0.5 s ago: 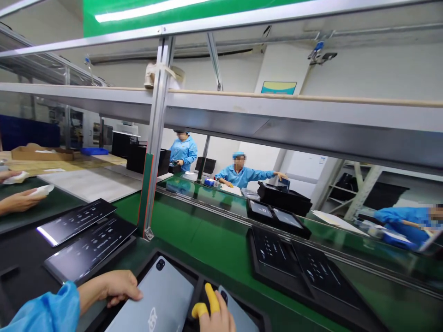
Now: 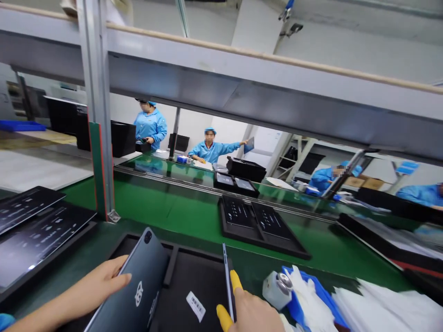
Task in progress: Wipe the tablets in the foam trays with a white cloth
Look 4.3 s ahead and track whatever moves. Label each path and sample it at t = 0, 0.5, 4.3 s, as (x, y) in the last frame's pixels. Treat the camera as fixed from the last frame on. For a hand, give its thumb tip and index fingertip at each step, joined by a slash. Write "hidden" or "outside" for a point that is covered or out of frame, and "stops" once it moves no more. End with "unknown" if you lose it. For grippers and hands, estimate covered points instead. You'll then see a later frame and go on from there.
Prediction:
grey-blue tablet: (136, 288) (148, 261) (134, 271)
grey-blue tablet: (228, 283) (220, 271) (212, 296)
left hand: (136, 272)/(144, 265) (156, 235)/(161, 234) (127, 244)/(130, 244)
right hand: (229, 305)/(231, 301) (229, 264)/(225, 253) (213, 268)/(215, 248)

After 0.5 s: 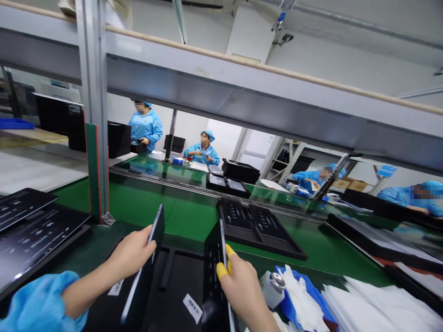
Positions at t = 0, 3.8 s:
grey-blue tablet: (145, 266) (129, 275)
grey-blue tablet: (217, 274) (209, 299)
left hand: (153, 239)/(159, 238) (123, 248)/(126, 248)
right hand: (226, 266)/(222, 255) (210, 271)/(212, 251)

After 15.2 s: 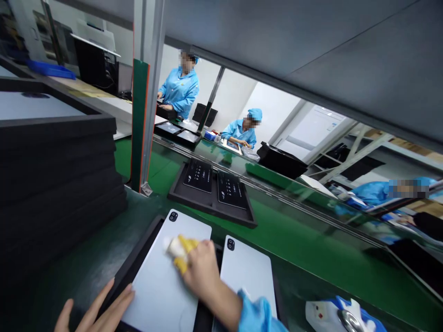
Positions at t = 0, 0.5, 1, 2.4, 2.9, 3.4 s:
grey-blue tablet: (167, 274) (167, 274) (167, 274) (167, 274) (180, 266) (175, 266)
grey-blue tablet: (248, 276) (248, 276) (248, 276) (248, 276) (255, 296) (262, 288)
white wiping cloth: (174, 247) (194, 236) (186, 228) outside outside hidden
right hand: (174, 262)/(175, 243) (194, 249)/(196, 231) (183, 245)/(185, 230) outside (238, 306)/(240, 288) (218, 290)/(210, 270)

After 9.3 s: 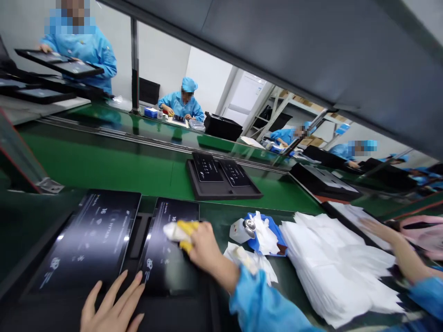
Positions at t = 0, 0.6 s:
white wiping cloth: (174, 232) (158, 235)
left hand: (137, 306)/(147, 285) (85, 328)/(90, 303)
right hand: (182, 243)/(180, 227) (163, 254)/(158, 236)

